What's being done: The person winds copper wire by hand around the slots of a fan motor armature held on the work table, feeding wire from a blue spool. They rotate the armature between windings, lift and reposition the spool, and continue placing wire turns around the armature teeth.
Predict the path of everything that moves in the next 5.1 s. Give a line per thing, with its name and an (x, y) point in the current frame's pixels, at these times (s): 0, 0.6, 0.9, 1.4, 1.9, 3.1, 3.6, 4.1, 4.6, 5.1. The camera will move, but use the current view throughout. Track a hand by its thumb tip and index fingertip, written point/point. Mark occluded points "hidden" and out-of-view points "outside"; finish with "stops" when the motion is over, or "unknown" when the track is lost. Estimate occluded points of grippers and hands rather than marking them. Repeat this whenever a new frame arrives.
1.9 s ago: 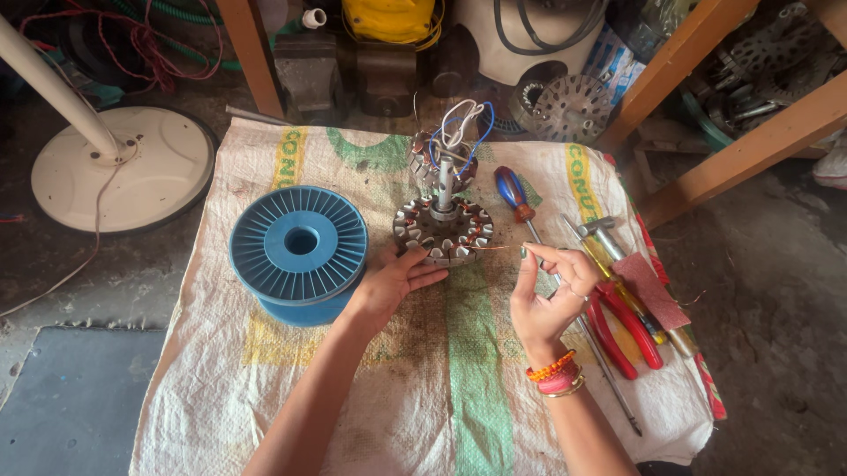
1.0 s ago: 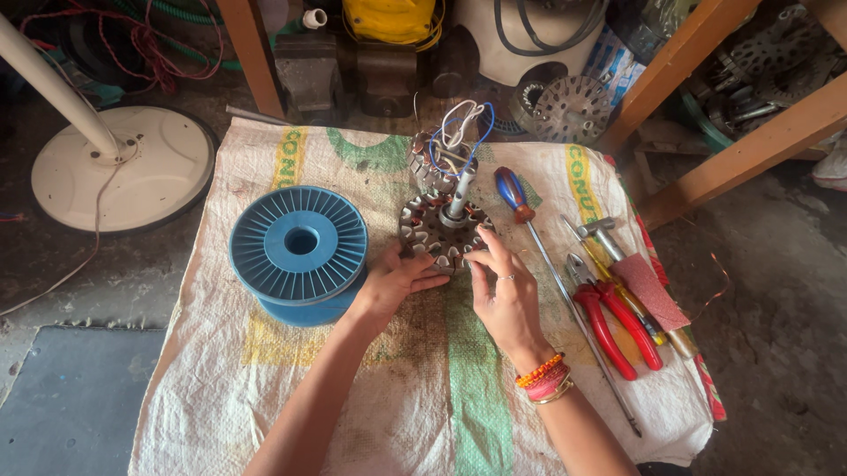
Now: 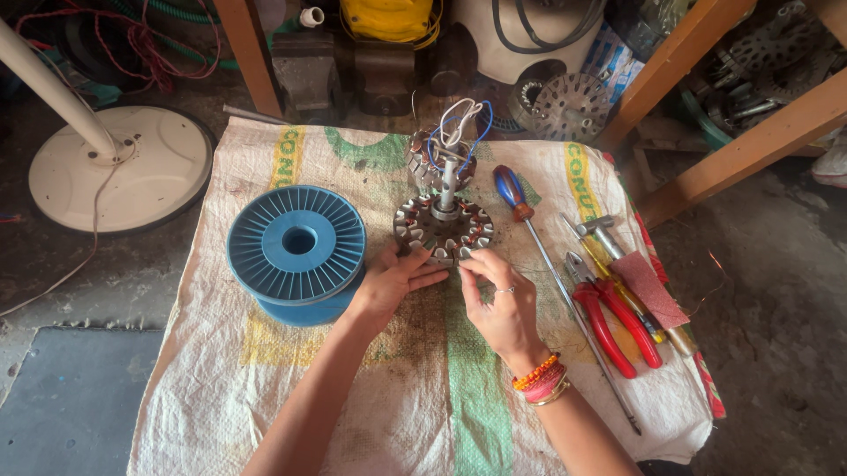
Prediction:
round slotted motor armature with shaft: (443, 226) (442, 240) (444, 242) (425, 248) (422, 231) stops
thin copper wire strand: (533, 268) (532, 287) (543, 276) (550, 276) (531, 278) (533, 278) (568, 279) (562, 280) (601, 311) (593, 296)
left hand: (424, 250)/(429, 238) (419, 259)/(425, 251) (425, 263)/(430, 251) (403, 270)/(410, 256) (400, 257)/(408, 243) (399, 256)/(407, 248) (399, 258)/(409, 250) (402, 259)/(411, 249) (399, 259)/(406, 248) (408, 263)/(412, 250)
right hand: (463, 270)/(478, 250) (452, 296)/(462, 270) (494, 278)/(511, 257) (520, 270)/(544, 258) (461, 267)/(479, 222) (458, 285)/(476, 240) (506, 263)/(538, 250) (501, 268)/(531, 266) (517, 258)/(564, 227) (460, 274)/(472, 239)

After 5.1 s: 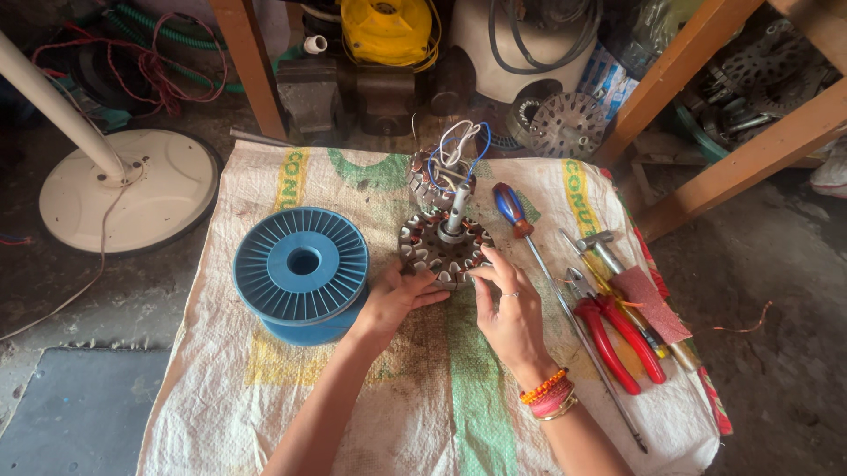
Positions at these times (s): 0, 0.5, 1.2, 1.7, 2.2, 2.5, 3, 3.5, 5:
thin copper wire strand: (596, 296) (573, 298) (604, 290) (609, 302) (613, 302) (616, 303) (613, 304) (613, 300) (598, 305)
right hand: (477, 280)/(489, 248) (464, 298)/(476, 268) (527, 271)/(562, 265) (480, 282)/(494, 246) (466, 298)/(481, 264) (468, 297)/(484, 267) (465, 299)/(481, 271) (460, 307)/(470, 275) (484, 281)/(485, 245)

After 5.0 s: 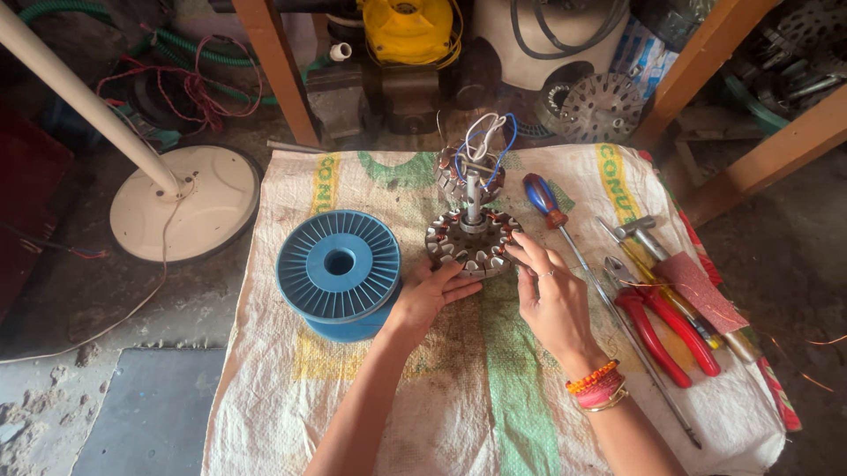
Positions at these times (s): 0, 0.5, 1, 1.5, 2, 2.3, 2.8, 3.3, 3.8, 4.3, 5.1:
thin copper wire strand: (646, 286) (652, 243) (654, 244) (652, 256) (654, 213) (599, 248) (502, 287) (506, 287) (514, 284) (514, 283) (524, 275)
right hand: (521, 268)/(520, 231) (514, 272)/(517, 239) (516, 265)/(518, 249) (534, 260)/(541, 243) (509, 269)/(502, 247) (499, 279)/(494, 257) (494, 295)/(484, 265) (501, 294)/(497, 261) (505, 293)/(509, 255) (507, 291)/(513, 253) (522, 282)/(528, 246)

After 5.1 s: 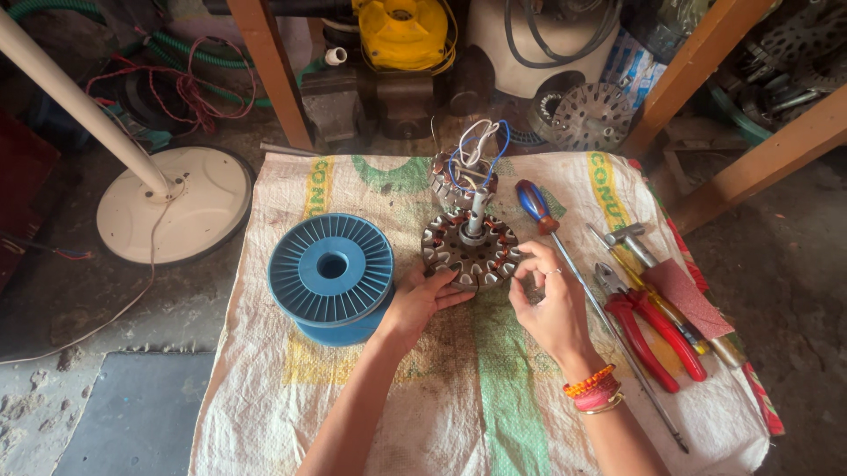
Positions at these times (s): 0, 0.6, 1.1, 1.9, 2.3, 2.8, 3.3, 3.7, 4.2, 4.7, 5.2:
thin copper wire strand: (517, 275) (510, 284) (528, 271) (506, 279) (502, 282) (499, 294) (498, 292) (496, 293) (490, 294) stops
left hand: (451, 268)/(457, 259) (449, 270)/(456, 260) (451, 271)/(458, 261) (459, 278)/(463, 266) (460, 279)/(462, 268) (463, 282)/(466, 270) (461, 281)/(464, 269) (459, 277)/(461, 267) (457, 275)/(462, 265) stops
right hand: (515, 283)/(522, 245) (508, 291)/(510, 250) (529, 274)/(541, 255) (511, 283)/(510, 249) (507, 287)/(505, 257) (502, 299)/(502, 268) (501, 298)/(504, 264) (498, 298)/(500, 261) (494, 299)/(495, 266) (491, 299)/(494, 263) (489, 303)/(490, 256)

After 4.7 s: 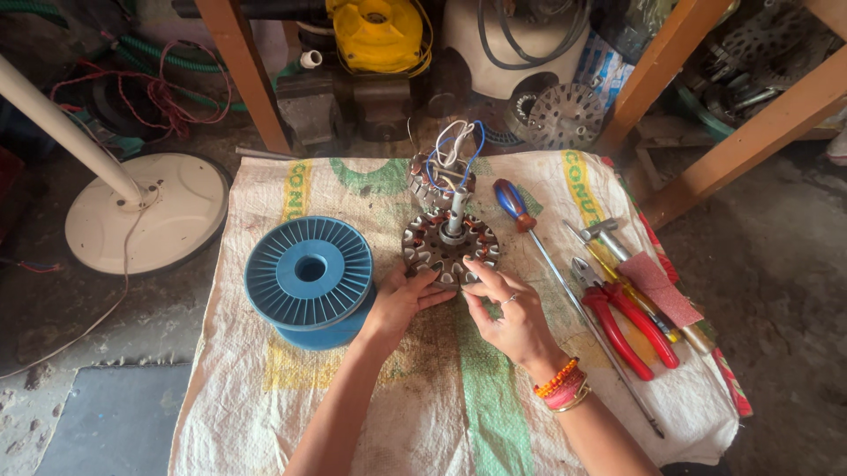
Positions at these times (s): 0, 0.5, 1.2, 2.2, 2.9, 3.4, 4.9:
thin copper wire strand: (466, 290) (466, 295) (474, 294) (490, 297) (539, 272) (487, 283) (507, 273)
right hand: (468, 295)/(470, 255) (466, 300)/(466, 248) (472, 300)/(483, 242) (488, 301)/(498, 256) (540, 275)/(575, 261) (488, 289)/(496, 247) (505, 277)/(543, 248)

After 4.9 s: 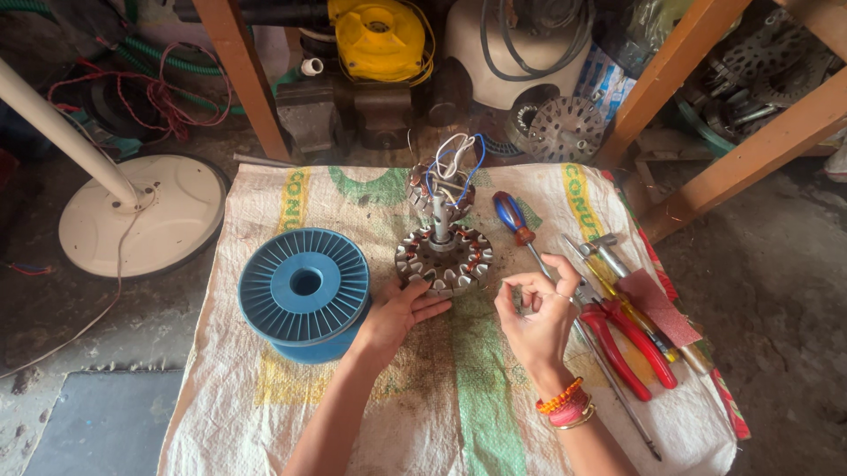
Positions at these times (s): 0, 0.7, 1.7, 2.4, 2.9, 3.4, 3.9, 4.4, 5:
blue plastic wire spool: (307, 291) (307, 291) (307, 291) (307, 291) (307, 291) (307, 291) (307, 291) (307, 291) (284, 310)
thin copper wire strand: (506, 280) (533, 278) (466, 299) (500, 297) (563, 274) hidden hidden hidden hidden
left hand: (424, 280)/(432, 268) (431, 287)/(433, 272) (436, 288)/(437, 273) (433, 287)/(437, 273) (427, 288)/(434, 273) (441, 289)/(427, 259) (425, 294)/(408, 252) (406, 282)/(384, 250) (336, 384)/(292, 359)
right hand: (503, 285)/(542, 256) (534, 279)/(565, 247) (469, 304)/(476, 281) (495, 299)/(512, 285) (567, 283)/(597, 283) (550, 282)/(576, 239) (490, 292)/(505, 248) (480, 304)/(492, 261) (447, 347)/(449, 326)

